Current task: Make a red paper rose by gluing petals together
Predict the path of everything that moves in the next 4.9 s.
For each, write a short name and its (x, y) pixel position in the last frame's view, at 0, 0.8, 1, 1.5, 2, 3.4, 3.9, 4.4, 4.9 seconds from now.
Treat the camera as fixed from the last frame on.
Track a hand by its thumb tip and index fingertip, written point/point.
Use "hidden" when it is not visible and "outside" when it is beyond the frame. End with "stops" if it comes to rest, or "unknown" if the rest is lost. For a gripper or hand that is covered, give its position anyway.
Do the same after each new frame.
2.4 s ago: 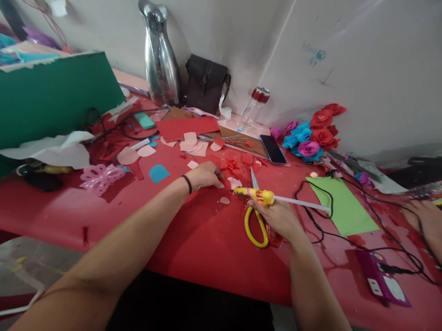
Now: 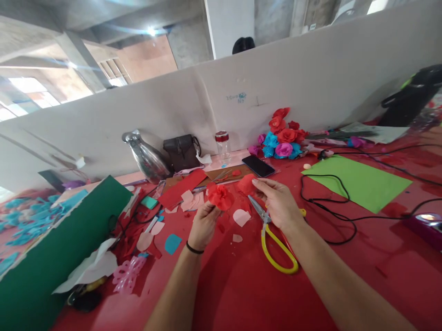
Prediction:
red paper rose: (219, 197) (215, 201) (213, 200) (215, 188) (219, 194) (227, 197) (227, 197) (228, 196) (221, 196)
red paper petal: (247, 185) (243, 187) (242, 188) (244, 186) (243, 188) (240, 190) stops
left hand: (223, 204)/(222, 208) (225, 207)/(220, 206) (224, 204)/(222, 203) (222, 200)/(224, 206) (228, 203)/(225, 203) (232, 207)/(229, 205) (229, 207)/(228, 208) (225, 209)/(226, 208) (225, 205)/(224, 206)
right hand: (252, 181)/(253, 181) (249, 183)/(251, 184) (248, 183)/(249, 184) (250, 182)/(252, 183) (249, 183)/(251, 184) (241, 190)/(237, 194) (240, 191)/(236, 195) (241, 200)/(235, 194) (234, 200)/(232, 197)

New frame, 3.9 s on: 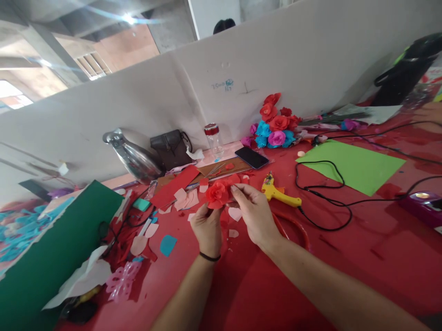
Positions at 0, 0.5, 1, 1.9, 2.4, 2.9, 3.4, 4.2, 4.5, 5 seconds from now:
red paper rose: (218, 193) (219, 192) (211, 193) (213, 192) (217, 193) (218, 194) (220, 195) (211, 187) (217, 190) (219, 195)
right hand: (231, 186)/(227, 191) (233, 196)/(226, 189) (225, 196)/(223, 194) unknown

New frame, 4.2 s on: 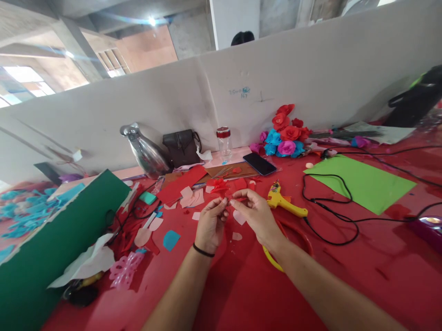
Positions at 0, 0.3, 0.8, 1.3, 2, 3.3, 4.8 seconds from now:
red paper rose: (221, 188) (227, 191) (229, 196) (228, 193) (229, 195) (231, 193) (228, 199)
left hand: (229, 201)/(224, 201) (232, 205)/(228, 206) (229, 211)/(230, 211) (227, 211)/(226, 208) (228, 205)/(230, 203) (225, 204)/(222, 190) (232, 207)/(230, 204)
right hand: (231, 200)/(233, 197) (232, 199)/(236, 196) (242, 197)/(238, 193) (230, 205)/(229, 204) (232, 204)/(230, 201) (235, 203)/(233, 200) (237, 195)/(236, 198)

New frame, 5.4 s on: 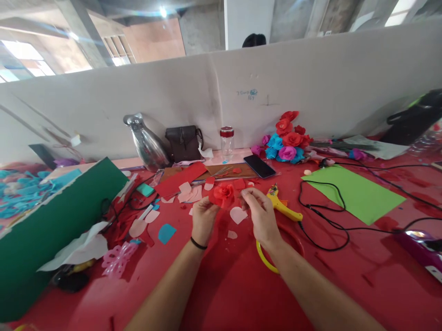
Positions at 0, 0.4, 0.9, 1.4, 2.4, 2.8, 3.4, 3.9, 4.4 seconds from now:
red paper rose: (223, 195) (218, 194) (200, 185) (168, 180) (145, 184) (183, 184) (200, 191) (189, 191) hidden
red paper petal: hidden hidden (220, 215) (220, 215) (225, 197) (226, 197) (225, 202) (231, 193) (233, 191)
left hand: (226, 202)/(225, 199) (221, 202)/(221, 202) (208, 193)/(205, 190) (180, 186)/(174, 190) (160, 187)/(153, 195) (200, 190)/(194, 192) (223, 196)/(214, 202) (216, 194)/(207, 198) unknown
right hand: (242, 191)/(240, 200) (224, 203)/(228, 218) (231, 207)/(229, 211) (224, 220)/(225, 212) (231, 199)/(235, 198) (233, 200)/(236, 194) (231, 200)/(232, 199) (239, 196)/(242, 190) (238, 195)/(240, 192)

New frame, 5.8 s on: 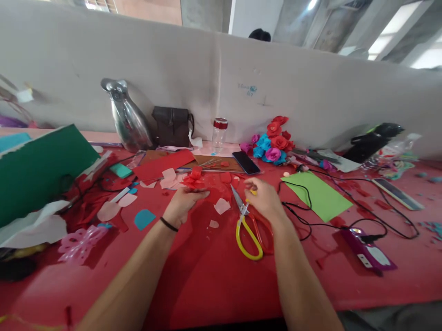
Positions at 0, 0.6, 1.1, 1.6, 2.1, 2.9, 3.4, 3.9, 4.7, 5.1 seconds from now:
yellow hot glue gun: (254, 192) (252, 187) (236, 202) (233, 205) (233, 204) (236, 201) (246, 194) (251, 198) (263, 202) (263, 202)
red paper rose: (194, 178) (198, 187) (201, 186) (201, 185) (202, 185) (202, 185) (203, 187) (205, 185) (202, 175) (205, 174)
red paper petal: (217, 193) (217, 193) (217, 193) (217, 193) (217, 193) (217, 193) (217, 193) (219, 182) (237, 181) (238, 180)
left hand: (213, 195)/(207, 193) (207, 203)/(200, 200) (205, 204)/(202, 203) (204, 206)/(202, 203) (204, 209)/(202, 203) (204, 209)/(202, 204) (204, 208)/(201, 204) (211, 194)/(208, 194) (208, 182)/(206, 191) (213, 185)/(210, 195)
right hand: (244, 194)/(241, 188) (253, 199)/(251, 195) (229, 212)/(230, 217) (226, 213)/(222, 213) (225, 213)/(221, 211) (228, 208)/(227, 208) (238, 200)/(238, 201) (244, 199)/(236, 186) (238, 183)/(238, 188) (242, 182)/(242, 184)

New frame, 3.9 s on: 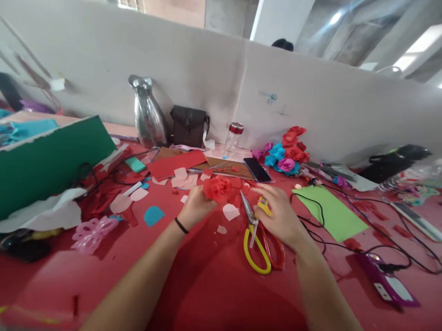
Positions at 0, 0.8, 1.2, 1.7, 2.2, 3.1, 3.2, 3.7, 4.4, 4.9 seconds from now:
yellow hot glue gun: (264, 207) (276, 213) stops
red paper rose: (219, 188) (218, 177) (222, 177) (235, 190) (239, 191) (235, 191) (234, 191) (237, 188) (243, 187) (242, 187)
red paper petal: (233, 187) (260, 188) (267, 187) (278, 187) (284, 186) (272, 189) (269, 188) (270, 185) hidden hidden
left hand: (224, 198)/(221, 197) (224, 186)/(220, 194) (230, 190)/(226, 199) (241, 203)/(235, 213) (238, 204)/(229, 212) (240, 204)/(233, 201) (240, 203)/(232, 204) (240, 202)/(233, 202) (240, 198)/(236, 207) (238, 200)/(236, 209)
right hand: (257, 207)/(250, 192) (253, 190)/(252, 195) (259, 189)/(257, 191) (260, 190)/(254, 195) (259, 191)/(253, 206) (251, 195)/(248, 202) (250, 198)/(244, 200) (245, 200)/(240, 205) (243, 198)/(243, 202) (243, 197)/(239, 197)

